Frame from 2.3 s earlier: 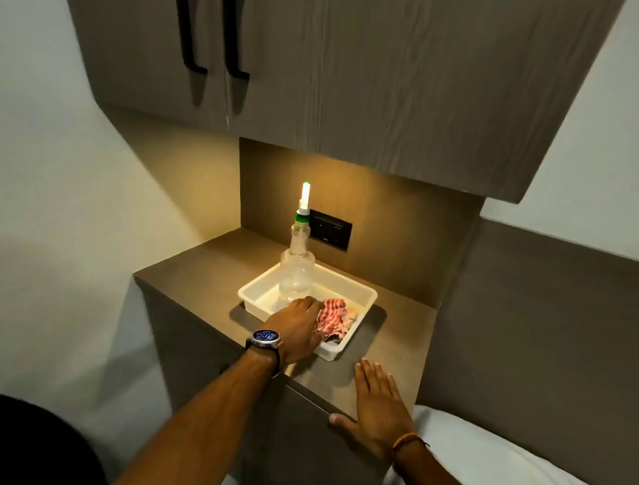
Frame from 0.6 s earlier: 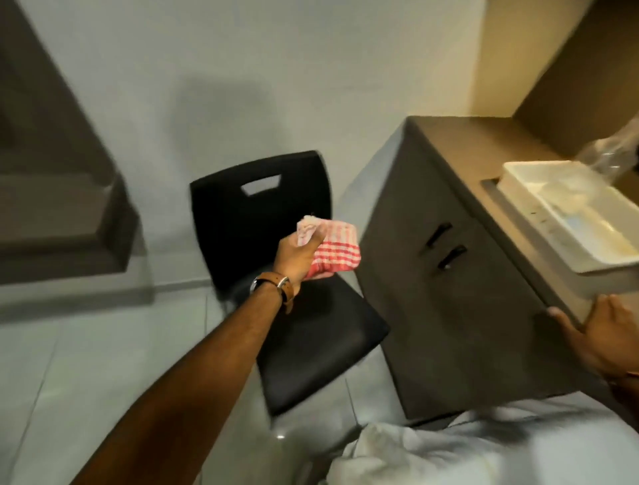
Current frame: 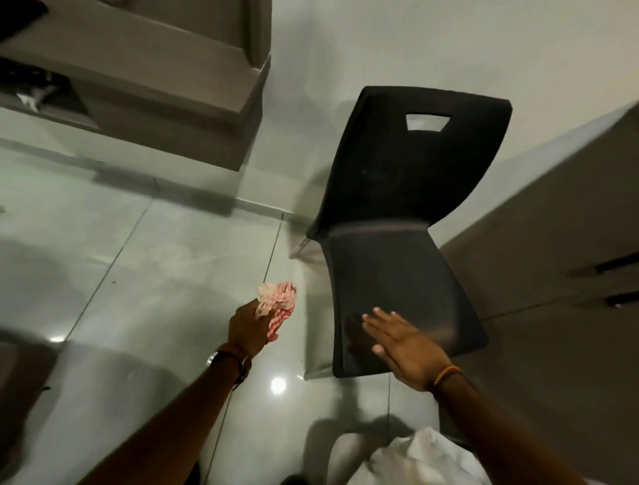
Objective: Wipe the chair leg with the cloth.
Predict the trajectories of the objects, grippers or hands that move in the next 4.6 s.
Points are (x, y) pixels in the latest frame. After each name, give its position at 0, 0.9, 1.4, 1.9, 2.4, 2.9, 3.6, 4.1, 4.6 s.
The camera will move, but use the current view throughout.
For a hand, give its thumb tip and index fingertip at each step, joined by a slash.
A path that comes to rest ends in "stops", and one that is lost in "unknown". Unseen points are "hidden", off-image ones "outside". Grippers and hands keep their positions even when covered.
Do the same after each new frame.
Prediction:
red and white checked cloth: (278, 304) (329, 373) (317, 369) (322, 369) (331, 369) (316, 369) (333, 373) (315, 354) (294, 332)
left hand: (272, 313)/(275, 308) (332, 387)/(324, 363) (319, 380)/(318, 357) (328, 376)/(325, 353) (339, 383)/(330, 355) (321, 377)/(320, 354) (341, 385)/(334, 366) unknown
right hand: (374, 344)/(363, 318) (333, 338)/(328, 334) (335, 336)/(331, 332) (334, 335)/(331, 332) (334, 334)/(332, 332) (335, 334)/(332, 334) (334, 333)/(335, 336) (336, 334)/(335, 336) (336, 331)/(328, 327)

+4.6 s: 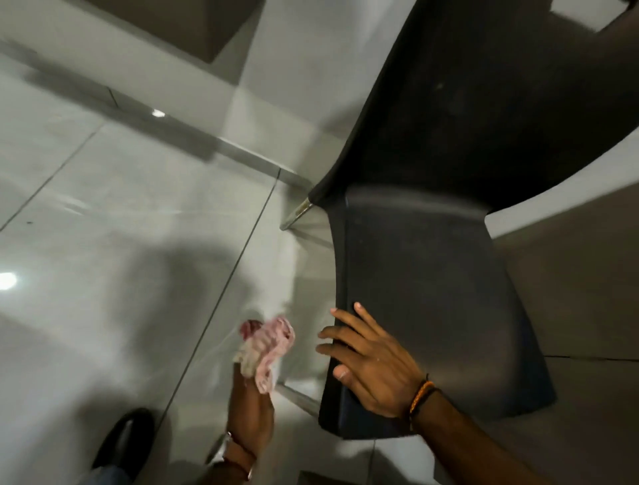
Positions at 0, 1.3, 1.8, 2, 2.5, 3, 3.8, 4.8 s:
red and white checked cloth: (266, 347) (301, 203) (301, 205) (293, 206) (311, 201) (294, 206) (295, 202) (293, 207)
left hand: (265, 363)/(269, 331) (304, 225)/(298, 199) (308, 219)/(305, 200) (294, 223)/(298, 198) (317, 223)/(315, 208) (288, 226)/(291, 201) (292, 228)/(295, 198) (289, 226)/(289, 202)
right hand: (335, 363)/(322, 348) (335, 246)/(322, 262) (339, 253)/(331, 266) (341, 251)/(333, 269) (338, 246)/(329, 260) (341, 260)/(334, 270) (336, 242)/(325, 258) (343, 248)/(328, 266)

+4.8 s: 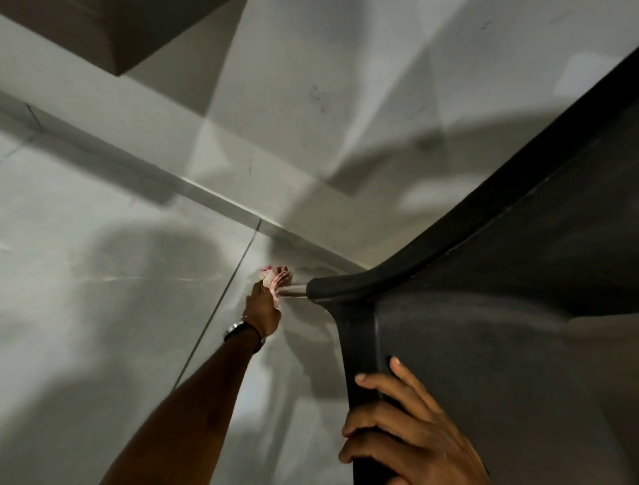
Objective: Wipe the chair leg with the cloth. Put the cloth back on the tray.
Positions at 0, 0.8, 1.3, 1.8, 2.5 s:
red and white checked cloth: (276, 280) (251, 320) hidden hidden hidden
left hand: (269, 309)/(270, 273) (264, 336)/(272, 335) unknown
right hand: (370, 426)/(337, 441) (375, 454)/(341, 444) unknown

